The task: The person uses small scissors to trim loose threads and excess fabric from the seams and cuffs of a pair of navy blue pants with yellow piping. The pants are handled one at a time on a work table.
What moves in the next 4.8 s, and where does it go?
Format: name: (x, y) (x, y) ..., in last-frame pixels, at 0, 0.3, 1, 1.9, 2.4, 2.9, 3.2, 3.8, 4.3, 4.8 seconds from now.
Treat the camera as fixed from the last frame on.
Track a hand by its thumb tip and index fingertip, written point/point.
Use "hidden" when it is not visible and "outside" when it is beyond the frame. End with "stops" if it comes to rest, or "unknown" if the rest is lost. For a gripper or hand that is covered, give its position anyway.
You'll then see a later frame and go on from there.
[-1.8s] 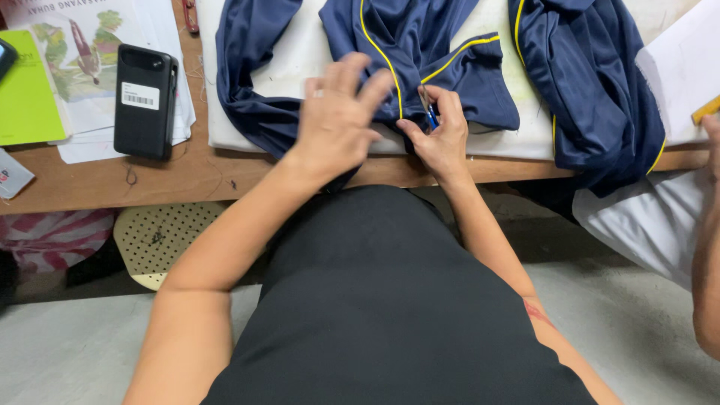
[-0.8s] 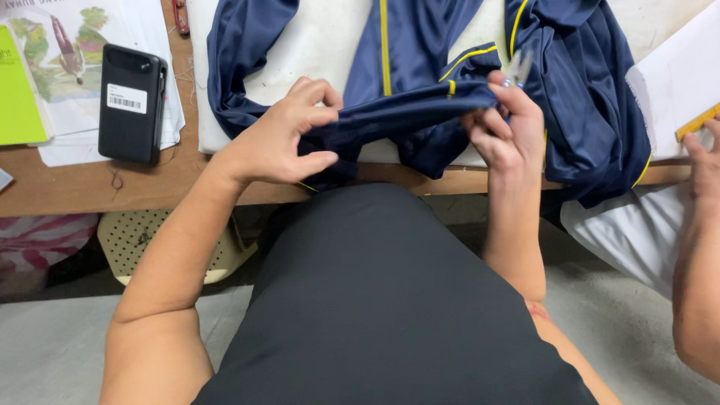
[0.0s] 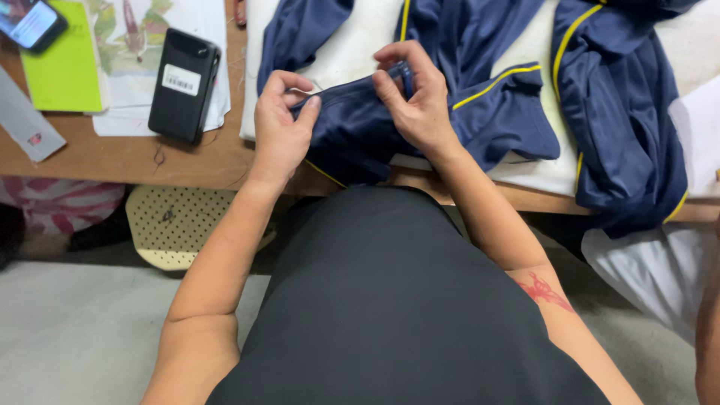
navy pants with yellow piping: (422, 39) (387, 54) (391, 70) (392, 62) (391, 54) (392, 56) (375, 72) (388, 65) (381, 61) (385, 60)
small blue-handled thread scissors: (402, 77) (364, 93) (349, 112) (336, 84) (379, 108) (368, 85) (458, 122) (358, 115) (384, 94) (401, 132)
left hand: (320, 98)/(311, 84) (304, 116)/(294, 98) (305, 96)/(305, 98) (305, 94)/(303, 93) (329, 113)/(311, 85) (320, 110)/(332, 106) (310, 107)/(319, 87) (321, 115)/(312, 85) (320, 114)/(309, 87) (333, 108)/(318, 84)
right hand: (377, 76)/(384, 62) (369, 106)/(368, 84) (343, 118)/(352, 106) (335, 93)/(336, 79) (345, 114)/(351, 105) (345, 106)/(350, 105) (410, 132)/(405, 127) (351, 122)/(372, 117) (378, 103)/(384, 107) (381, 157)/(388, 125)

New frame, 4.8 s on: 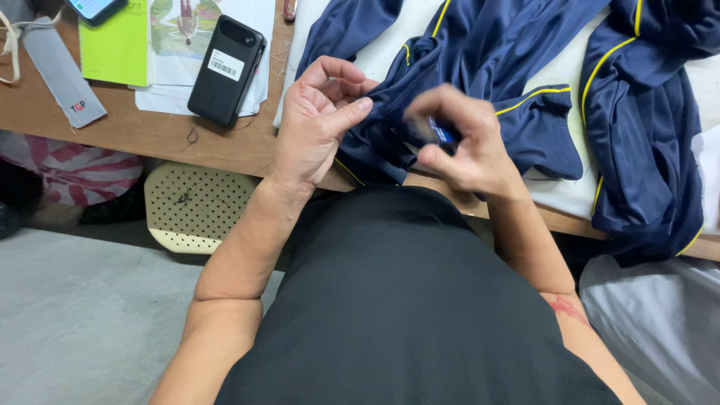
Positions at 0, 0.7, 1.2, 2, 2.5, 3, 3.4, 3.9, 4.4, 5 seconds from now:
navy pants with yellow piping: (428, 62) (446, 52) (456, 52) (435, 78) (443, 78) (442, 77) (446, 69) (446, 73) stops
small blue-handled thread scissors: (436, 132) (450, 105) (468, 106) (486, 130) (471, 134) (495, 128) (466, 95) (450, 118) (441, 124) (438, 121)
left hand: (370, 102)/(359, 77) (378, 110)/(393, 82) (420, 124)/(443, 89) (404, 159)/(410, 144) (414, 141)/(412, 135) (402, 107)/(402, 91) (415, 122)/(420, 116) (407, 106)/(397, 108) stops
right hand: (415, 153)/(423, 124) (411, 113)/(429, 108) (429, 132)/(434, 120) (442, 147)/(449, 134) (430, 148)/(441, 122) (457, 112)/(465, 107) (424, 116)/(433, 116) (438, 117)/(459, 112) (430, 123)/(451, 127) (426, 122)/(451, 125)

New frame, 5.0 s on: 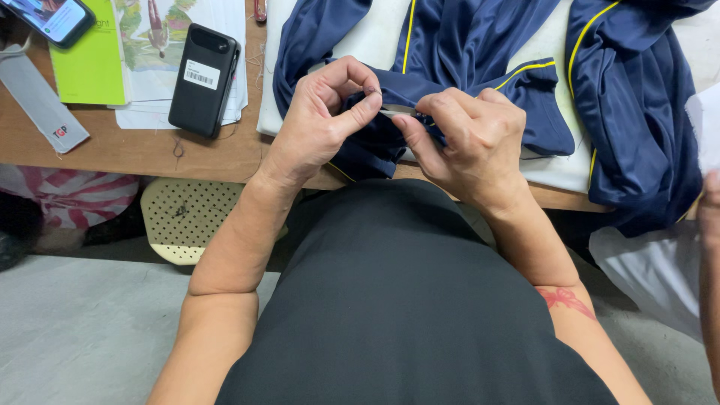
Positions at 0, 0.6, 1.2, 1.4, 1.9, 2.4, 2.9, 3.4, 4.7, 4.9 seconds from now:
navy pants with yellow piping: (414, 65) (408, 63) (411, 57) (415, 59) (425, 60) (421, 60) (421, 52) (414, 72) (413, 48) (412, 61)
small blue-handled thread scissors: (409, 113) (440, 92) (450, 93) (460, 98) (448, 117) (496, 88) (493, 44) (495, 77) (422, 92) (457, 67)
left hand: (381, 100)/(372, 102) (370, 79)/(366, 78) (389, 117)/(382, 114) (392, 107)/(391, 113) (413, 112)/(417, 106) (412, 112)/(419, 108) (356, 104)/(335, 96) (390, 100)/(405, 91) (401, 115)/(386, 76) (398, 114)/(383, 71)
right hand: (397, 115)/(423, 115) (402, 117)/(411, 107) (417, 108)/(418, 103) (428, 98)/(430, 96) (434, 121)/(465, 110) (477, 81)/(493, 76) (469, 63)/(458, 55) (464, 85)/(487, 40) (412, 96)/(418, 101) (439, 76)/(433, 89)

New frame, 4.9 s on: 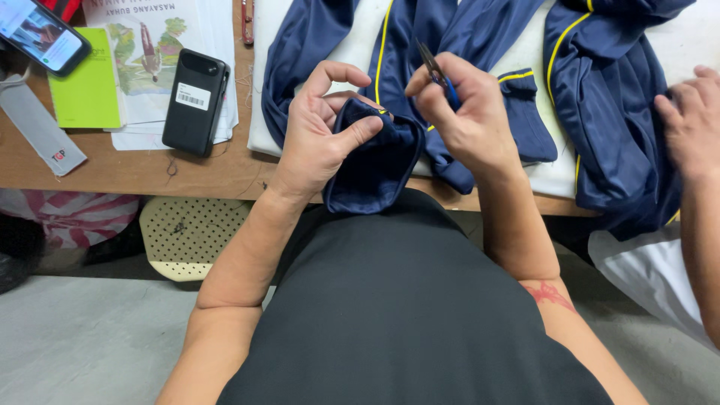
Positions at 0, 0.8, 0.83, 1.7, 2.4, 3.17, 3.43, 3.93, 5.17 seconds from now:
navy pants with yellow piping: (394, 73) (396, 74) (396, 74) (398, 69) (390, 75) (393, 79) (387, 99) (389, 92) (322, 30)
small blue-handled thread scissors: (438, 77) (396, 123) (396, 123) (429, 131) (416, 86) (403, 130) (419, 97) (478, 80) outside
left hand: (383, 124)/(366, 83) (382, 133)/(370, 98) (382, 133)/(371, 99) (378, 131)/(366, 83) (375, 130)/(373, 86) (375, 120)/(366, 80) (359, 126)/(366, 76) (327, 122)/(326, 125) outside
right hand: (421, 86)/(417, 98) (402, 125)/(414, 134) (402, 125)/(413, 134) (397, 145)/(426, 122) (399, 102)/(397, 105) (398, 135)/(426, 130) (402, 115)/(414, 109) (454, 95)/(449, 94) (501, 18)/outside

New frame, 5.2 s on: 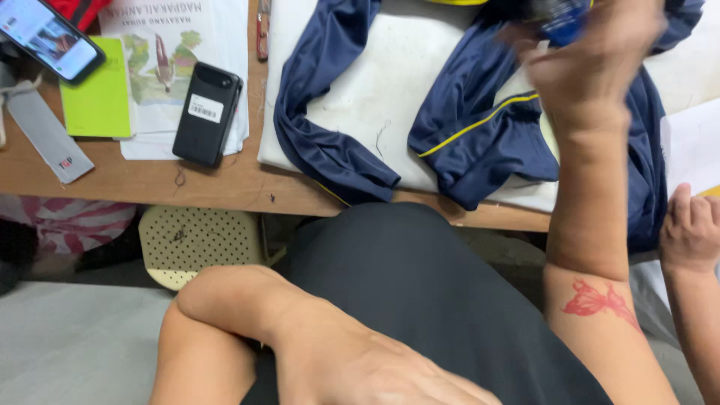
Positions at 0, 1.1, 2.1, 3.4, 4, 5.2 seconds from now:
navy pants with yellow piping: (332, 51) (383, 13) (397, 136) (389, 145) (374, 138) (374, 129)
small blue-handled thread scissors: (557, 23) (411, 122) (470, 132) (441, 137) (426, 142) (435, 126)
left hand: outside (389, 155)/(369, 113) (406, 145)/(406, 129) (382, 133)/(378, 136) (355, 107)/(354, 113) (368, 131)/(364, 134)
right hand: (503, 46)/(549, 26) (406, 124)/(404, 128) (464, 140)/(472, 136) (419, 142)/(425, 145) (412, 147)/(432, 127) (410, 148)/(416, 131)

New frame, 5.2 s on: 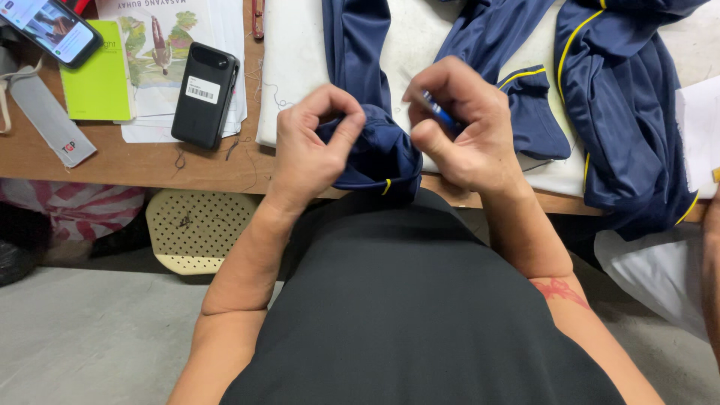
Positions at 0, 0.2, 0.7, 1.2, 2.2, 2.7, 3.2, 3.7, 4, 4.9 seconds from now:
navy pants with yellow piping: (371, 113) (369, 96) (374, 79) (361, 83) (365, 83) (368, 80) (363, 79) (361, 81) (362, 78) (356, 82)
small blue-handled thread scissors: (433, 107) (403, 122) (386, 134) (401, 102) (430, 115) (434, 93) (408, 127) (408, 129) (411, 125) (426, 73)
left hand: (365, 113)/(360, 116) (360, 106)/(349, 111) (365, 125)/(364, 95) (376, 128)/(376, 111) (365, 112)/(362, 113) (372, 130)/(372, 108) (378, 140)/(381, 112) (381, 142)/(387, 115) (380, 137)/(385, 110) (376, 125)/(374, 121)
right hand: (407, 129)/(414, 112) (397, 130)/(414, 119) (393, 120)/(386, 111) (390, 113)/(399, 113) (399, 128)/(414, 108) (411, 108)/(412, 108) (396, 141)/(423, 130) (402, 144)/(425, 133) (402, 136)/(425, 120) (400, 98)/(399, 92)

